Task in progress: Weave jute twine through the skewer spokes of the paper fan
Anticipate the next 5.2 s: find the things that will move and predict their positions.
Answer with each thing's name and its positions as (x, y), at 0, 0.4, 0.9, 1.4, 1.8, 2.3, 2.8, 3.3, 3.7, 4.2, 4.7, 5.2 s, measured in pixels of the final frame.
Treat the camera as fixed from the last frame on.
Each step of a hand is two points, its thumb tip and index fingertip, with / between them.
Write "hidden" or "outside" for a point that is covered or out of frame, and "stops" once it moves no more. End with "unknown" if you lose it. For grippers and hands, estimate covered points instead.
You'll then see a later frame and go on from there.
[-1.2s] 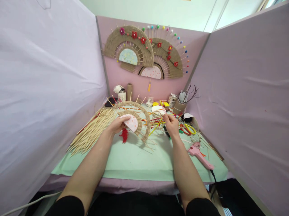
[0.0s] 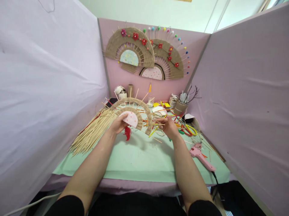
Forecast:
woven skewer fan with pink paper center and red tassel: (133, 116) (130, 113) (130, 111) (131, 110) (129, 109) (124, 107) (125, 108) (127, 110) (126, 111) (132, 114) stops
jute twine strand: (160, 120) (163, 115) (161, 117) (158, 120) (157, 120) (155, 119) (152, 120) (157, 120) (159, 119) (156, 121) (154, 120) (150, 124)
left hand: (128, 114)/(130, 114) (128, 113)/(128, 112) (125, 112)/(127, 110) (126, 112)/(128, 110) (124, 111)/(126, 109) (122, 110)/(122, 108) (122, 110)/(122, 108) (124, 111)/(124, 109) (123, 111)/(124, 110) (128, 114)/(128, 112) stops
right hand: (170, 115)/(157, 121) (166, 115)/(161, 117) (171, 115)/(161, 117) (171, 115)/(154, 120) (168, 115)/(155, 120) (155, 120)/(154, 120) (152, 123)/(150, 121) (156, 119)/(159, 124) (159, 119)/(159, 121) (155, 120)/(155, 123) (154, 120)/(151, 121) (151, 122)/(148, 128)

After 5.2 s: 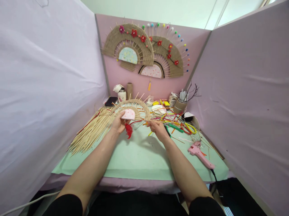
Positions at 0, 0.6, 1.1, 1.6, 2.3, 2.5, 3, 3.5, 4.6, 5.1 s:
woven skewer fan with pink paper center and red tassel: (130, 111) (131, 114) (128, 116) (133, 121) (132, 118) (132, 119) (129, 120) (131, 123) (132, 130) (134, 134)
jute twine strand: (149, 122) (154, 120) (157, 119) (154, 121) (153, 120) (153, 120) (156, 118) (154, 120) (160, 118) (155, 120)
left hand: (125, 112)/(126, 110) (126, 113)/(128, 112) (124, 115)/(126, 113) (127, 118)/(129, 117) (127, 111)/(129, 113) (127, 111)/(127, 114) (125, 112)/(125, 114) (129, 115)/(129, 118) (132, 121)/(131, 124) (135, 123)/(133, 127)
right hand: (150, 121)/(147, 126) (153, 120)/(154, 123) (157, 119)/(158, 121) (153, 120)/(153, 122) (152, 121)/(152, 123) (152, 121)/(154, 124) (156, 119)/(157, 121) (153, 120)/(153, 122) (159, 118)/(160, 120) (154, 121)/(154, 123)

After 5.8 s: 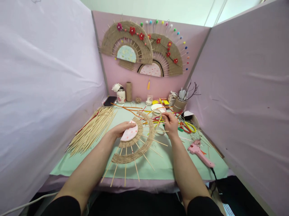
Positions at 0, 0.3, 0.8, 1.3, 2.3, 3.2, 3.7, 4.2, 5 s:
woven skewer fan with pink paper center and red tassel: (135, 135) (135, 135) (137, 138) (140, 140) (143, 149) (143, 149) (143, 151) (144, 151) (141, 150)
jute twine strand: (162, 114) (163, 114) (161, 115) (156, 119) (167, 115) (159, 119) (156, 121) (156, 121) (162, 115)
left hand: (138, 126)/(135, 130) (138, 126)/(135, 130) (139, 129)/(137, 132) (141, 128)/(140, 132) (146, 139)/(143, 140) (145, 138)/(143, 139) (147, 139)/(144, 141) (153, 126)/(153, 124) (151, 128)/(151, 123)
right hand: (163, 115)/(161, 115) (165, 115)/(163, 114) (160, 116)/(159, 118) (154, 119)/(155, 123) (169, 115)/(169, 113) (158, 120)/(159, 118) (156, 121)/(156, 118) (156, 121)/(156, 118) (166, 111)/(163, 114)

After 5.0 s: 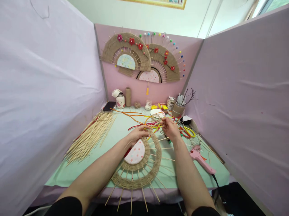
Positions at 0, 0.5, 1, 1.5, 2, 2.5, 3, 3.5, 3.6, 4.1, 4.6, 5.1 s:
woven skewer fan with pink paper center and red tassel: (141, 157) (138, 151) (135, 153) (134, 154) (132, 151) (130, 150) (130, 149) (130, 143) (130, 142) (112, 131) (124, 134) (130, 139)
jute twine strand: (162, 121) (155, 127) (153, 129) (159, 121) (151, 130) (149, 131) (154, 124) (149, 129) (149, 130) (164, 124) (173, 123) (146, 122)
left hand: (151, 134)/(150, 129) (143, 127)/(143, 121) (141, 122)/(141, 124) (139, 122)/(141, 123) (135, 120)/(138, 119) (133, 120)/(133, 121) (129, 119)/(128, 120) (122, 114)/(121, 116) (120, 114)/(119, 115) (97, 112)/(97, 108) (109, 113)/(108, 114) (117, 114)/(116, 116)
right hand: (166, 117)/(162, 120) (159, 119)/(153, 127) (159, 120)/(152, 130) (164, 118)/(160, 120) (156, 124)/(149, 131) (152, 127)/(147, 133) (157, 122)/(152, 125) (156, 124)/(148, 130) (153, 127)/(147, 131) (164, 124)/(163, 126) (170, 128)/(167, 123) (143, 123)/(141, 123)

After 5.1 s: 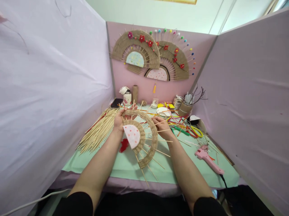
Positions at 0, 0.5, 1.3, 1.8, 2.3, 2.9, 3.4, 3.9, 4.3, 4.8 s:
woven skewer fan with pink paper center and red tassel: (139, 134) (135, 132) (134, 130) (133, 128) (132, 126) (130, 121) (132, 123) (133, 124) (136, 127) (146, 115)
jute twine strand: (154, 119) (158, 121) (160, 119) (154, 123) (157, 122) (161, 117) (155, 125) stops
left hand: (126, 109)/(126, 111) (122, 108)/(123, 109) (119, 107)/(120, 109) (117, 107)/(117, 109) (114, 107)/(115, 108) (111, 107)/(112, 108) (113, 107)/(114, 108) (114, 107)/(115, 109) (119, 108)/(119, 110) (119, 108)/(121, 108)
right hand: (152, 119)/(150, 119) (160, 120)/(157, 122) (165, 115)/(159, 119) (164, 115)/(152, 124) (165, 116)/(155, 122) (163, 116)/(158, 119) (154, 123)/(153, 129) (162, 118)/(151, 122) (155, 123)/(148, 124) (161, 116)/(156, 115)

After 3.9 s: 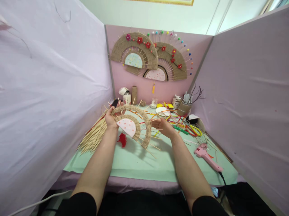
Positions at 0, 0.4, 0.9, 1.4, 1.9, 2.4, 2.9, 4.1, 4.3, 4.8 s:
woven skewer fan with pink paper center and red tassel: (132, 123) (135, 126) (145, 114) (142, 115) (134, 111) (128, 109) (125, 107) (123, 109) (124, 109) (120, 106)
left hand: (114, 107)/(114, 109) (118, 108)/(118, 109) (119, 108)/(120, 108) (143, 118)/(149, 119) (134, 112)/(143, 111) (130, 110)/(140, 109) (130, 110)/(135, 108) (123, 109)/(135, 106) (124, 109)/(137, 107) (125, 108)/(133, 106)
right hand: (160, 117)/(150, 121) (154, 122)/(147, 123) (160, 115)/(154, 114) (159, 116)/(153, 115) (160, 115)/(154, 116) (159, 115)/(149, 119) (153, 119)/(152, 120) (157, 116)/(145, 120) (156, 117)/(145, 120) (149, 122)/(147, 121)

